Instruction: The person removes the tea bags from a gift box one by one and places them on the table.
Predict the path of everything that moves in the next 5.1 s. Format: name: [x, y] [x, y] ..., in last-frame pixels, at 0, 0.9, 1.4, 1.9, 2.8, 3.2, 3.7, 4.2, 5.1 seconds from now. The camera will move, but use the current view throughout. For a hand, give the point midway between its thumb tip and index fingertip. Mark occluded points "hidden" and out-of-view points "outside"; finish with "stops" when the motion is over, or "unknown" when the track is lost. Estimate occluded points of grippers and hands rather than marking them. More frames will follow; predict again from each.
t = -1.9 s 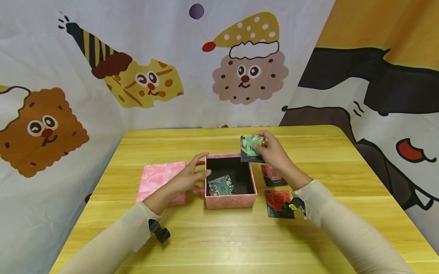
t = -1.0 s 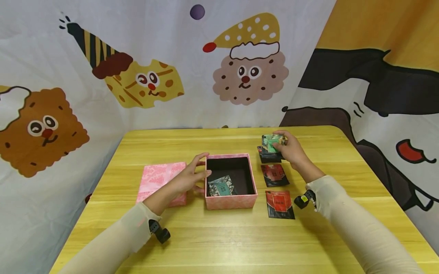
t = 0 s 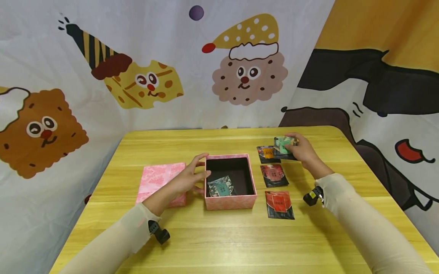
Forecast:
green-label tea bag: [285, 148] [296, 148] stops
right hand: [288, 139] [299, 140] [299, 141] [298, 143] [300, 145] [299, 143] [295, 143] [290, 144] [278, 144]

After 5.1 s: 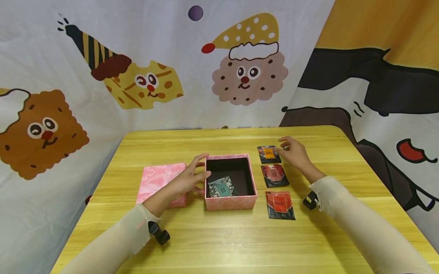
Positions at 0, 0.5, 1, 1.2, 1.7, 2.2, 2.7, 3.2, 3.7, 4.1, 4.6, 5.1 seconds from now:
teal-label tea bag: [221, 188] [221, 188] [221, 188] [221, 188] [221, 188] [221, 188] [221, 188] [221, 188] [221, 188] [217, 188] [217, 187] [218, 174]
right hand: [279, 144] [269, 147] [262, 149] [258, 151] [248, 156] [233, 166] [221, 172] [214, 177] [216, 183] [217, 182] [216, 188] [218, 170]

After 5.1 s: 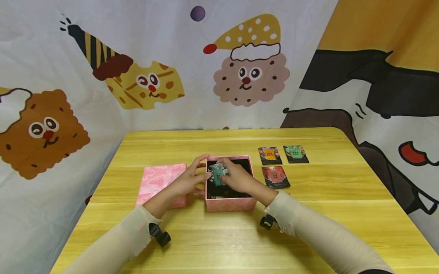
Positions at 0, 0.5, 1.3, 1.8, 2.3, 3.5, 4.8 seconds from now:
teal-label tea bag: [219, 175] [219, 176] [221, 172] [226, 170] [234, 167] [264, 162] [296, 162]
right hand: [218, 171] [217, 173] [218, 168] [224, 164] [231, 160] [263, 153] [295, 153]

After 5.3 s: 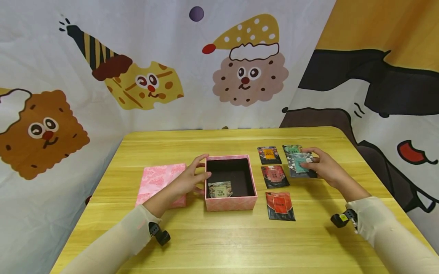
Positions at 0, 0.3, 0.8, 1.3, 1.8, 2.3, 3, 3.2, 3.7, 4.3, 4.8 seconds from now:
teal-label tea bag: [301, 165] [304, 171] [304, 176] stops
right hand: [303, 157] [305, 162] [306, 167] [307, 168] [306, 167] [296, 166] [276, 169] [267, 171] [254, 171] [242, 170] [225, 174]

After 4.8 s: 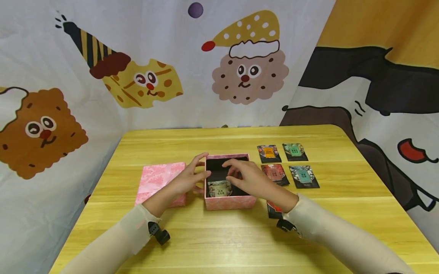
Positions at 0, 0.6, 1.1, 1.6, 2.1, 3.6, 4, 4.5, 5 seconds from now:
beige-label tea bag: [220, 189] [220, 189] [220, 189] [215, 189] [216, 187] [222, 170] [228, 169] [238, 168] [251, 169]
right hand: [225, 173] [214, 173] [213, 179] [218, 185] [217, 186] [221, 162] [227, 160] [237, 160] [251, 159]

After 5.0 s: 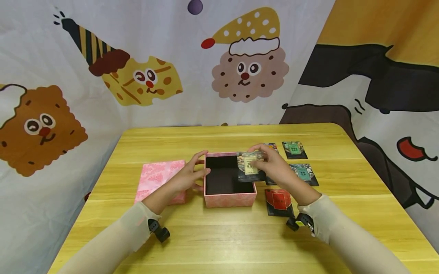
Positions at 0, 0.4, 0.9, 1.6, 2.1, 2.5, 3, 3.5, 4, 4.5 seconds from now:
beige-label tea bag: [250, 167] [263, 169] [279, 175] [297, 186] [308, 195] [311, 200] [312, 205] [312, 208] stops
right hand: [251, 157] [263, 159] [279, 163] [297, 172] [308, 180] [311, 186] [310, 190] [312, 194] [311, 189] [299, 177]

